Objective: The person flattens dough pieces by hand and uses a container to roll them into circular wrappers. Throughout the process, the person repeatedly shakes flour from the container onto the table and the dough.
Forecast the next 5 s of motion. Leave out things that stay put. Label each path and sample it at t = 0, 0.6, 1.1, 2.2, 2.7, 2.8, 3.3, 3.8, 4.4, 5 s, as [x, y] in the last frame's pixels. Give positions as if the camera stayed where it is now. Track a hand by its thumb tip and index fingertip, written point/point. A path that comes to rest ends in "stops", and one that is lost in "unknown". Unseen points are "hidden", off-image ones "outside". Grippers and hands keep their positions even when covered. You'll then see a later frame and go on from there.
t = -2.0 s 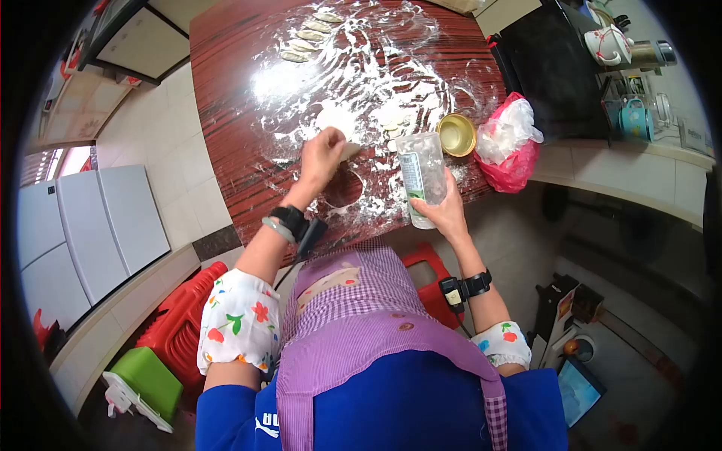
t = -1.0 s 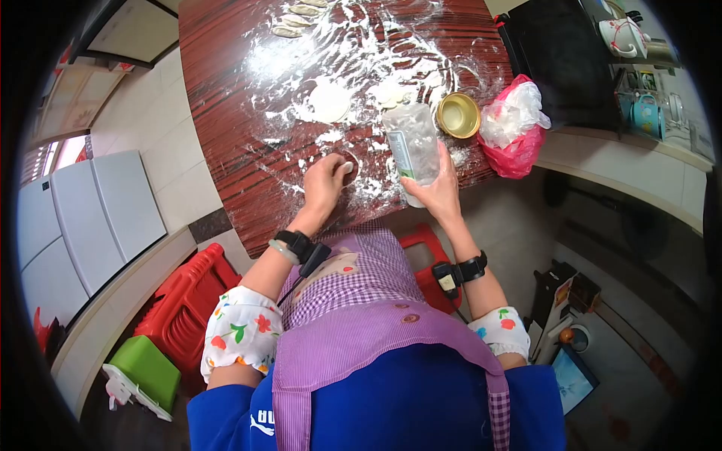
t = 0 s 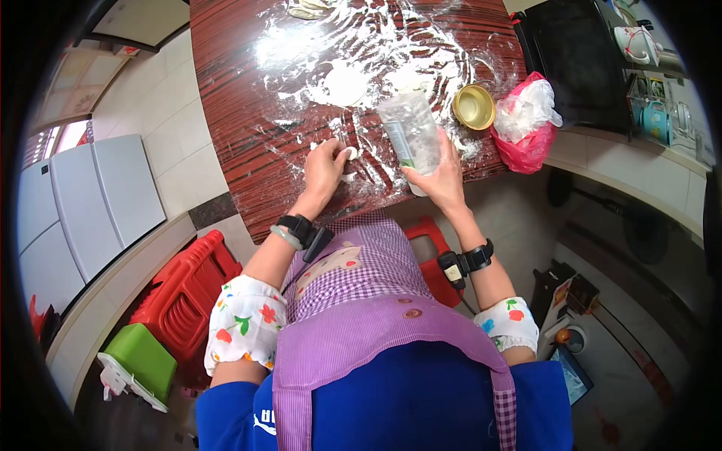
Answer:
clear plastic jar with green label: [413, 141] [346, 166] [350, 168] [347, 153] [370, 118] [373, 119] [372, 127] [394, 128] [416, 147] [414, 139]
small round dough piece: [349, 153] hidden hidden [350, 154] [347, 145] [347, 144] [344, 135] [333, 128] [361, 154] [364, 161]
left hand: [348, 151]/[342, 152] [334, 142]/[325, 122] [331, 159]/[325, 130] [304, 179]/[310, 179] [343, 127]/[357, 124] [346, 129]/[354, 124] [341, 134]/[348, 126] [336, 132]/[335, 122] [354, 183]/[356, 152] [372, 200]/[374, 167]
right hand: [405, 169]/[443, 126] [348, 188]/[346, 146] [352, 175]/[357, 144] [369, 179]/[355, 126] [358, 149]/[384, 102] [360, 150]/[386, 104] [361, 159]/[384, 111] [390, 147]/[389, 126] [410, 162]/[417, 139] [400, 164]/[433, 121]

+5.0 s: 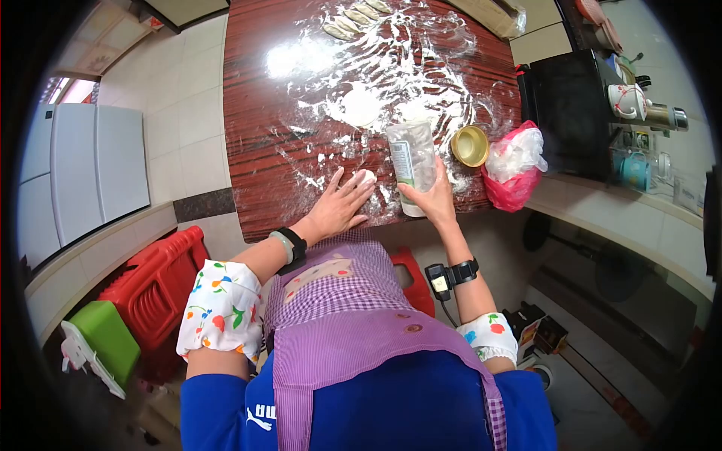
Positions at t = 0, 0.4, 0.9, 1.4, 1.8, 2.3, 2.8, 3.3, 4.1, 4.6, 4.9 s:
clear plastic jar with green label: [414, 167] [418, 176] [422, 167] [366, 159] [337, 181] [337, 185] [330, 151] [399, 148] [347, 163] [342, 147] [347, 183]
small round dough piece: [367, 178] [367, 178] [367, 178] [337, 170] [335, 180] [333, 193] [340, 181] [347, 170] stops
left hand: [366, 217]/[373, 187] [306, 185]/[283, 147] [371, 220]/[383, 191] [323, 205]/[336, 190] [324, 173]/[322, 149] [332, 195]/[322, 159] [278, 167]/[277, 162] [343, 168]/[337, 164] [293, 170]/[289, 151] [328, 102]/[317, 81] [337, 186]/[333, 159]
right hand: [399, 187]/[434, 153] [404, 195]/[438, 166] [406, 186]/[444, 157] [374, 193]/[390, 143] [339, 195]/[334, 162] [342, 202]/[348, 169] [337, 174]/[339, 125] [388, 165]/[408, 133] [364, 185]/[357, 143] [347, 112]/[357, 110] [351, 195]/[356, 164]

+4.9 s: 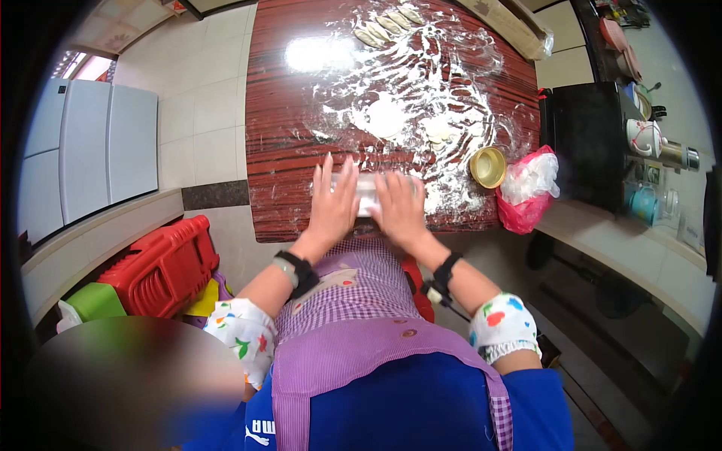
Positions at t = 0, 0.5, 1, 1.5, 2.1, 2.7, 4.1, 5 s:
clear plastic jar with green label: [367, 194] [374, 182] [377, 157] [500, 203] [486, 206] [450, 188] [386, 186] [434, 159]
small round dough piece: [367, 182] [367, 182] [367, 182] [367, 182] [367, 182] [373, 180] hidden [382, 178]
left hand: [356, 196]/[355, 169] [363, 164]/[363, 135] [336, 183]/[334, 174] [440, 164]/[459, 148] [413, 203]/[426, 175] [366, 188]/[361, 172] [377, 174]/[378, 145] [375, 180]/[372, 166]
right hand: [369, 206]/[378, 176] [383, 174]/[391, 158] [387, 188]/[399, 140] [478, 212]/[513, 202] [465, 219]/[499, 203] [429, 206]/[464, 182] [383, 195]/[402, 174] [421, 177]/[450, 147]

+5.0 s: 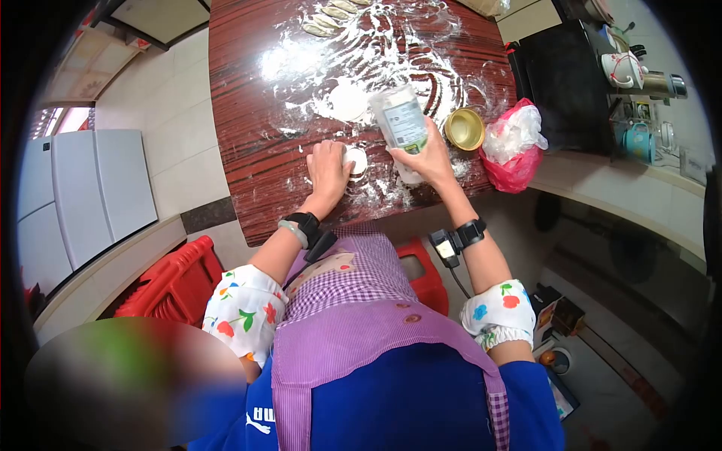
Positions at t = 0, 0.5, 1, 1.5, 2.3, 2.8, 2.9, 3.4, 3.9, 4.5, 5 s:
clear plastic jar with green label: [403, 131] [408, 147] [354, 147] [346, 154] [348, 131] [400, 127] [400, 134] [349, 142] [333, 143] [330, 137] [379, 115]
small round dough piece: [355, 161] [353, 154] hidden hidden [350, 157] [352, 165] [348, 157] [335, 161] [335, 161] [335, 161] [341, 158]
left hand: [350, 164]/[344, 151] [352, 170]/[354, 158] [338, 185]/[341, 169] [338, 115]/[331, 90] [297, 157]/[296, 153] [349, 156]/[348, 152] [346, 153]/[349, 151] [290, 156]/[291, 140] [312, 101]/[302, 79] [295, 98]/[287, 79] [337, 153]/[331, 141]
right hand: [392, 151]/[418, 116] [396, 166]/[424, 132] [362, 174]/[375, 126] [347, 146]/[360, 135] [359, 147]/[362, 105] [394, 154]/[424, 113] [395, 159]/[424, 119] [361, 171]/[373, 120] [332, 119]/[343, 108] [337, 112]/[347, 100] [374, 146]/[399, 104]

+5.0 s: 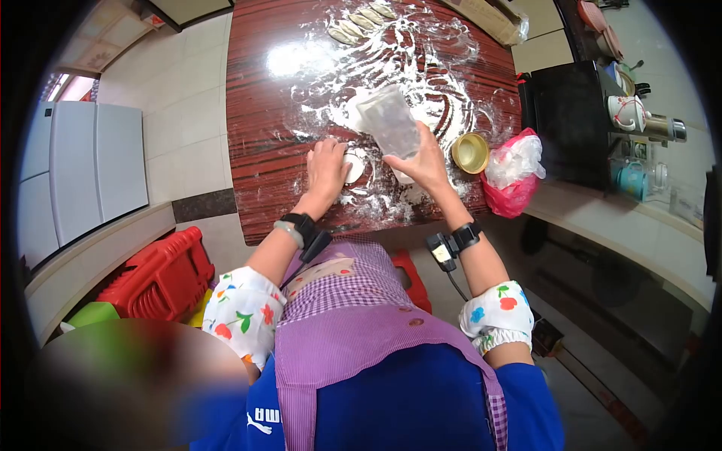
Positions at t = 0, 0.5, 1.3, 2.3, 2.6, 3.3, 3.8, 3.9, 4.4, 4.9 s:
clear plastic jar with green label: [394, 131] [404, 150] [348, 172] [350, 145] [410, 145] [350, 184] [355, 187] [368, 164] [372, 158] [375, 144]
left hand: [347, 163]/[343, 149] [342, 179]/[351, 170] [336, 171]/[331, 148] [304, 191]/[315, 175] [334, 190]/[347, 168] [341, 172]/[340, 144] [344, 175]/[346, 145] [360, 118]/[359, 90] [359, 107]/[357, 77] [343, 164]/[333, 150]
right hand: [386, 161]/[414, 122] [396, 176]/[428, 141] [347, 189]/[347, 153] [366, 171]/[369, 121] [397, 165]/[423, 139] [353, 201]/[355, 166] [360, 191]/[370, 171] [382, 140]/[390, 131] [386, 137]/[396, 127] [375, 174]/[398, 132]

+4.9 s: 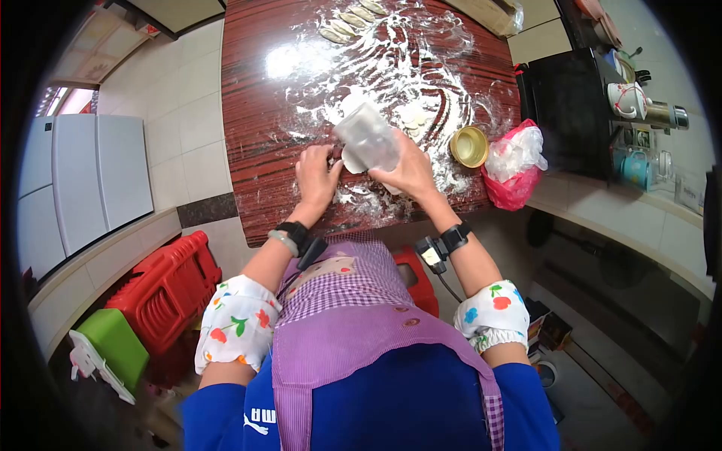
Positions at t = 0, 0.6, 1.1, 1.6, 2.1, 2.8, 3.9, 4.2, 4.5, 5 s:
clear plastic jar with green label: [371, 142] [425, 156] [381, 137] [357, 178] [358, 178] [408, 127] [393, 135] [364, 161] [364, 172] [361, 177]
small round dough piece: [353, 160] [360, 140] [361, 160] stops
left hand: [340, 163]/[330, 150] [358, 155]/[363, 148] [360, 195]/[364, 174] [347, 148]/[341, 125] [346, 169]/[349, 141] [352, 157]/[346, 142] [362, 197]/[369, 179] [346, 187]/[350, 173] [353, 155]/[355, 131] [348, 179]/[349, 148]
right hand: [372, 172]/[394, 129] [411, 171]/[435, 150] [387, 171]/[411, 126] [355, 194]/[364, 158] [360, 186]/[375, 162] [401, 156]/[433, 122] [406, 166]/[418, 119] [379, 189]/[382, 142] [364, 193]/[374, 153] [364, 192]/[373, 161]

